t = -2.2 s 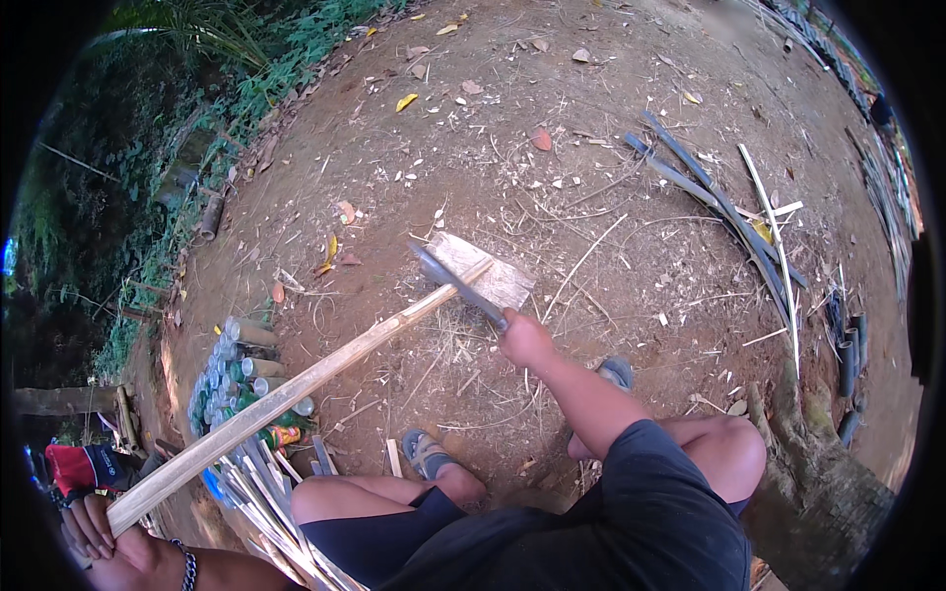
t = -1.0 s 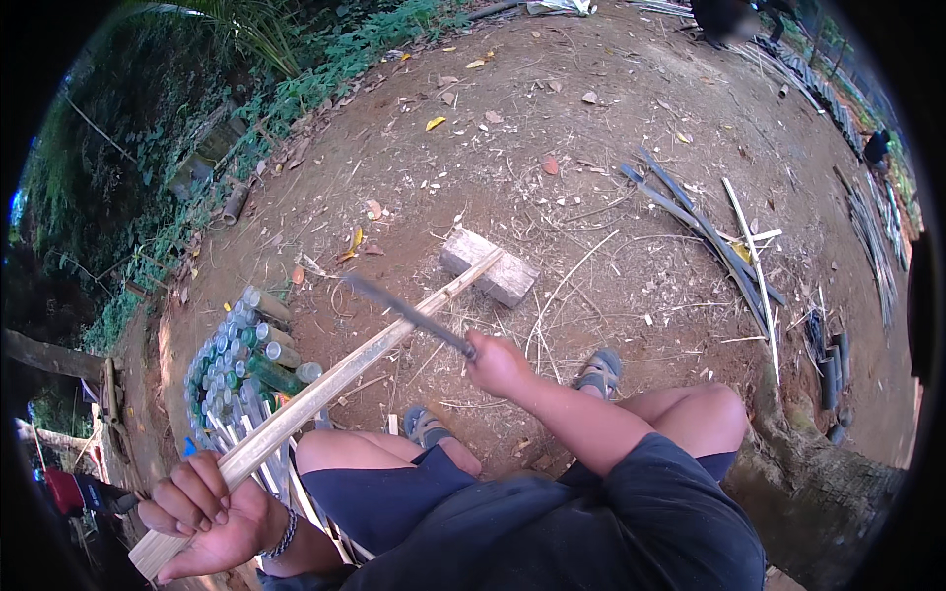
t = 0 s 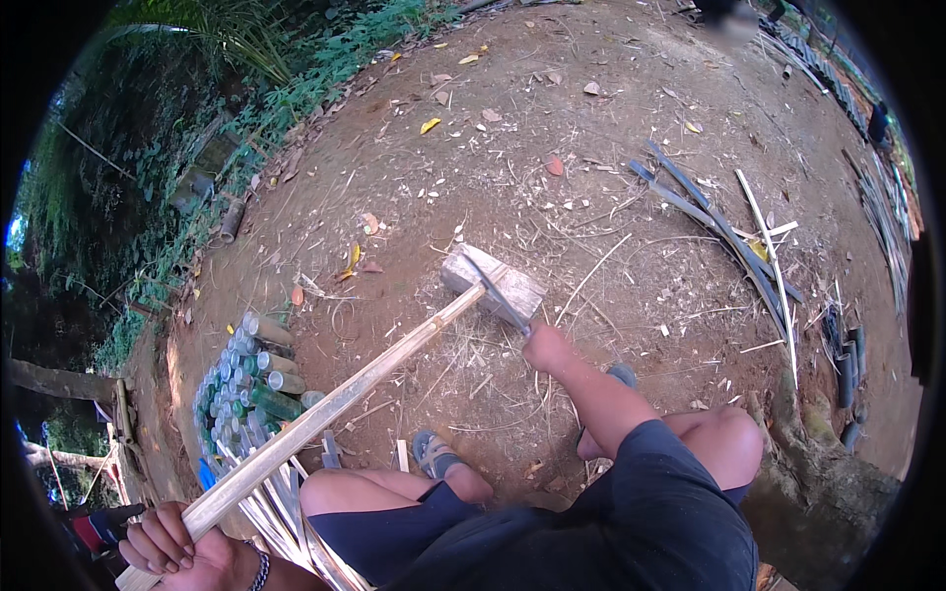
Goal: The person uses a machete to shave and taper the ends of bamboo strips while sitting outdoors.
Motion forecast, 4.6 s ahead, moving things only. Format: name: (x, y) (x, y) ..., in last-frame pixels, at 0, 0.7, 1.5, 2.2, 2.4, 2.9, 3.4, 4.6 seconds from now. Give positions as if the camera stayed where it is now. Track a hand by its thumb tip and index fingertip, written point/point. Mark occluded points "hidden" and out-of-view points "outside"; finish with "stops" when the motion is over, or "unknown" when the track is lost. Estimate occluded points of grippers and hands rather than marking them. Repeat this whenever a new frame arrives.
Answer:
machete: (503, 298) (516, 306) (422, 350) (517, 295) (528, 297) (466, 309) (521, 299) (456, 319)
tapered bamboo strip: (333, 405) (324, 393) (326, 410) (328, 392) (327, 390) (317, 391) (323, 380) (294, 379)
left hand: outside/(160, 571) (96, 539)/(116, 522) (124, 571)/(145, 547) (94, 536)/(127, 522) (94, 526)/(124, 513) (115, 518)/(131, 505) (128, 500)/(135, 473) (113, 478)/(130, 451)
right hand: (532, 345)/(533, 334) (524, 336)/(530, 330) (484, 387)/(484, 377) (545, 338)/(544, 330) (549, 334)/(552, 328) (499, 360)/(502, 350) (515, 323)/(518, 328) (457, 344)/(451, 355)

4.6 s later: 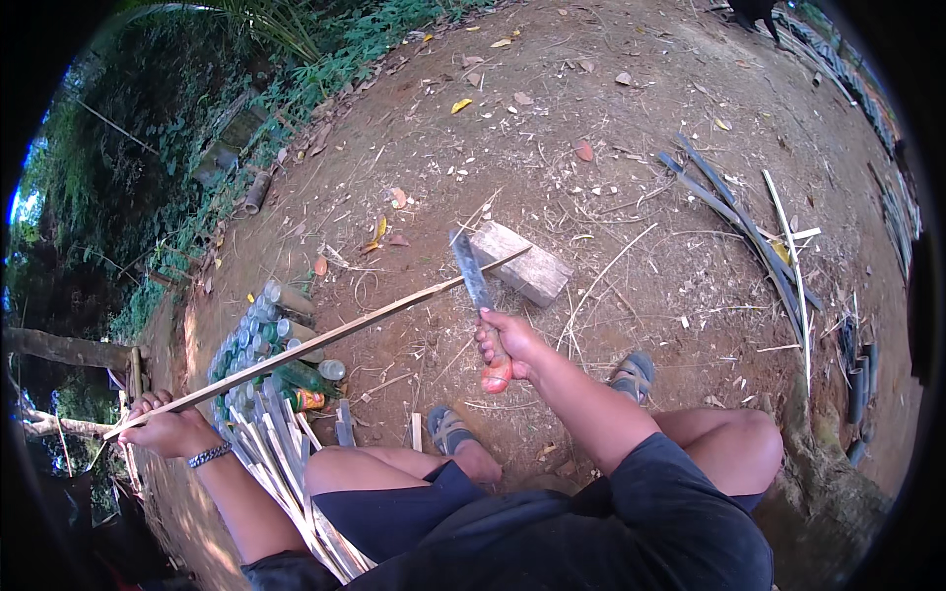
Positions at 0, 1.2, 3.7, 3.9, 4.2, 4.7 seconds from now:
machete: (479, 293) (425, 342) (529, 351) (516, 352) (555, 337) (649, 339)
tapered bamboo strip: (313, 344) (277, 452) hidden hidden hidden hidden
left hand: (121, 439)/(141, 411) (158, 548)/(172, 506) unknown
right hand: (478, 317)/(472, 328) (472, 396)/(477, 375) (539, 390)/(546, 384) (536, 390)/(542, 384) (555, 373)/(564, 368) (621, 385)/(634, 385)

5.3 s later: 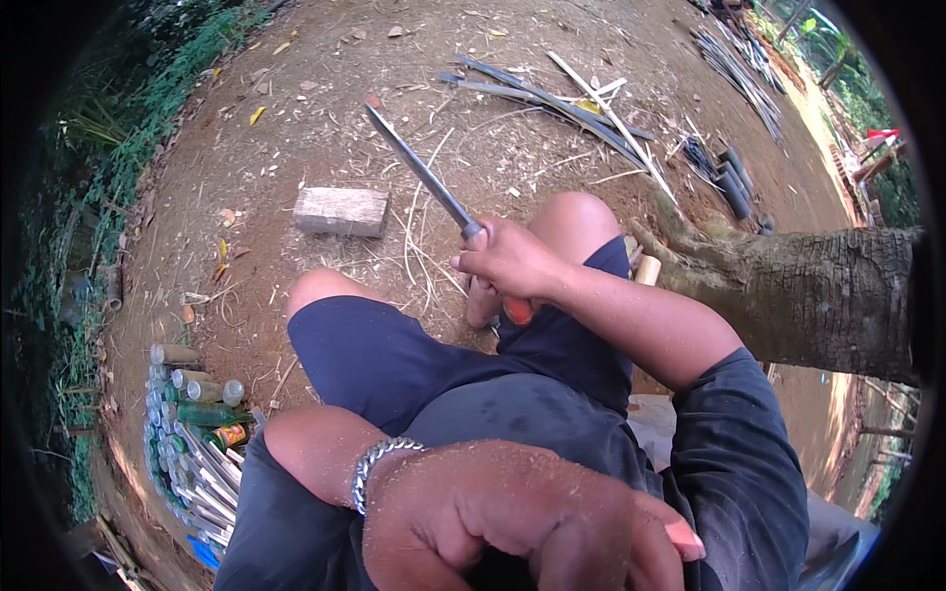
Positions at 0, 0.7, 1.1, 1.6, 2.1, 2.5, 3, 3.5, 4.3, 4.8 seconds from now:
machete: (440, 194) (472, 192) (517, 114) (488, 151) (437, 154) (433, 144) (400, 151) (404, 175) (426, 195) (424, 199)
long pale bamboo strip: (610, 117) (610, 117) (610, 117) (610, 117) (610, 117) (610, 117) (610, 117) (611, 121) (551, 116) (546, 121)
wide dark bamboo strip: (547, 100) (547, 100) (547, 100) (547, 100) (547, 100) (547, 100) (547, 100) (547, 100) (547, 100) (529, 111)
left hand: outside outside (427, 397)/(431, 341) (489, 242)/(477, 230) (451, 202)/(443, 203) (447, 185)/(436, 186) (422, 188)/(414, 185) (432, 213)/(424, 209) (451, 230)/(442, 228) (448, 233)/(439, 232)
right hand: (454, 260)/(470, 254) (474, 256)/(487, 245) (502, 175)/(514, 173) (452, 187)/(452, 205) (557, 127)/(562, 121) (573, 187)/(579, 182) (616, 156)/(622, 155) (620, 137)/(628, 132) (569, 122)/(572, 107) (567, 130)/(571, 122)

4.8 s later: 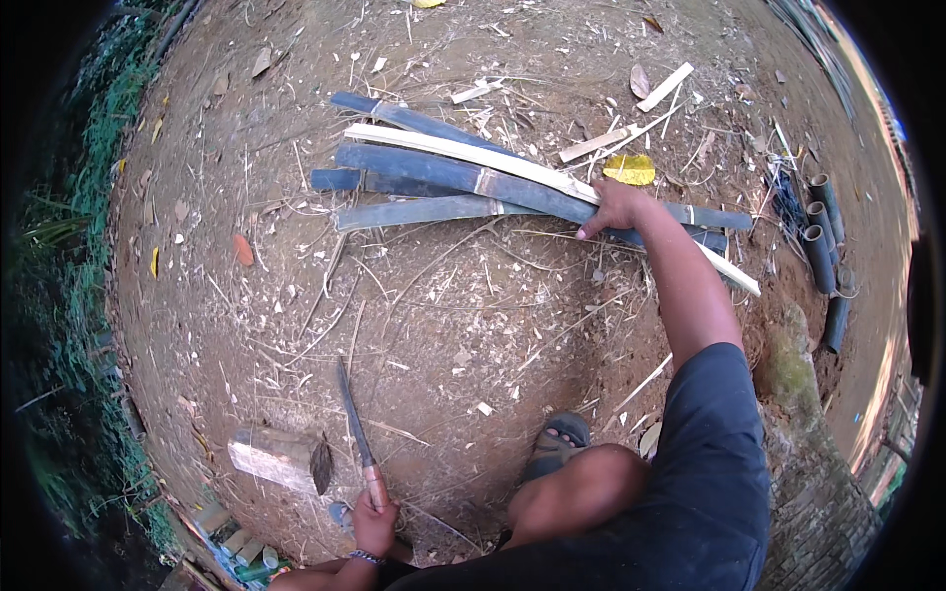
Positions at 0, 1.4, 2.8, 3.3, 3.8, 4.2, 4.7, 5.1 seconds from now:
machete: (359, 434) (298, 446) (292, 514) (502, 382) (688, 418) (704, 441) hidden hidden
long pale bamboo strip: (547, 177) (471, 294) (468, 306) (468, 306) (468, 306) (457, 315) (392, 397) (127, 292)
wide dark bamboo strip: (510, 189) (468, 326) (450, 333) stops
grey-green bamboo strip: (495, 207) (404, 371) hidden hidden hidden hidden hidden hidden
narrow dark bamboo strip: (480, 145) (380, 305) outside stops
left hand: (396, 504)/(385, 503) (362, 510)/(348, 503) (359, 573)/(343, 560) outside/(408, 586) outside/(411, 570) outside/(424, 587) outside unknown
right hand: (585, 240)/(594, 192) (538, 366)/(551, 307) (328, 544)/(338, 533) (528, 448)/(539, 442) (645, 437)/(652, 449) (651, 461)/(662, 464) outside unknown

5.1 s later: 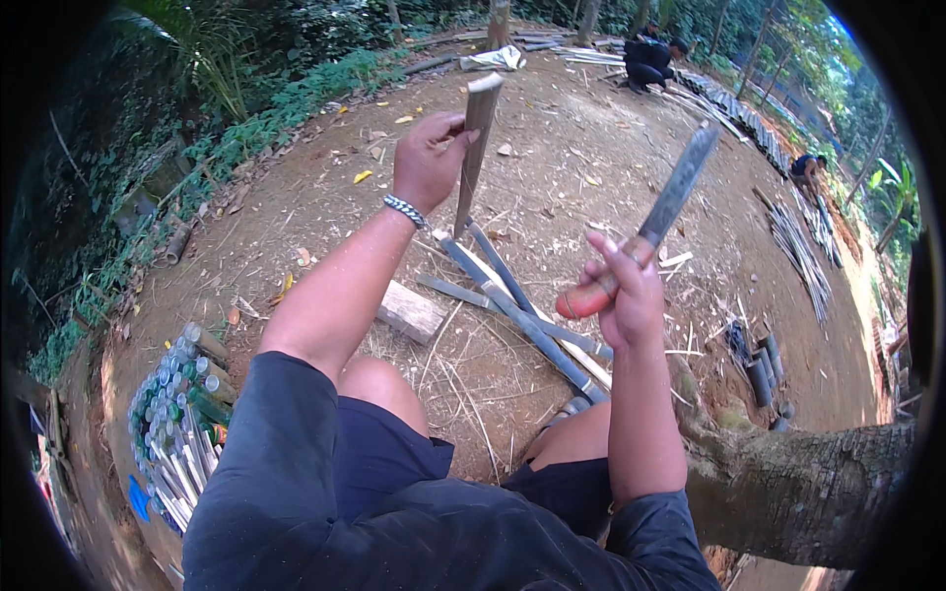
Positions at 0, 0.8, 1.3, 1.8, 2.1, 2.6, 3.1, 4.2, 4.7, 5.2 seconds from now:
machete: (662, 214) (579, 283) (511, 260) (503, 214) (484, 199) (480, 199) (488, 193) (421, 198) (413, 197) (407, 202)
long pale bamboo strip: (471, 160) (448, 205) (468, 215) (470, 223) (471, 225) (468, 227) (469, 227) (416, 203) stops
left hand: (477, 135)/(474, 123) (428, 168)/(426, 140) (453, 173)/(443, 128) (459, 206)/(443, 146) (461, 216)/(444, 157) (453, 198)/(437, 142) (462, 176)/(454, 137) (405, 161)/(406, 144) (398, 163)/(399, 145) (388, 168)/(390, 150)
right hand: (607, 248)/(615, 250) (544, 348)/(550, 339) (479, 394)/(502, 371) (449, 369)/(480, 348) (439, 359)/(469, 330) (437, 354)/(469, 327) (444, 355)/(477, 327) (440, 349)/(473, 312) (439, 348)/(472, 310) (424, 354)/(459, 313)

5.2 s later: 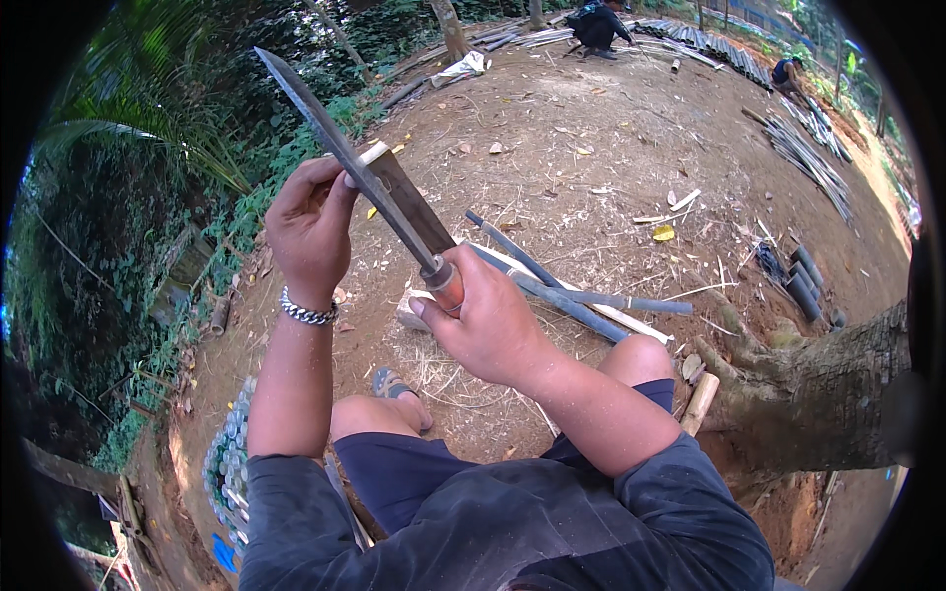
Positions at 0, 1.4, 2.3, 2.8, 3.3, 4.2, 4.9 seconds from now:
machete: (377, 197) (476, 121) (636, 217) (640, 219) (671, 219) (657, 233) (652, 230)
long pale bamboo strip: (420, 217) (457, 186) (366, 228) (447, 235) (543, 249) (547, 222) (547, 222)
left hand: (352, 175)/(350, 163) (406, 60)/(410, 65) (243, 126)/(253, 129) unknown
right hand: (421, 306)/(443, 269) (461, 162)/(484, 176) (622, 232)/(625, 242) (627, 237)/(631, 250) (649, 236)/(648, 251) (646, 254)/(642, 263) (641, 251)/(639, 263)

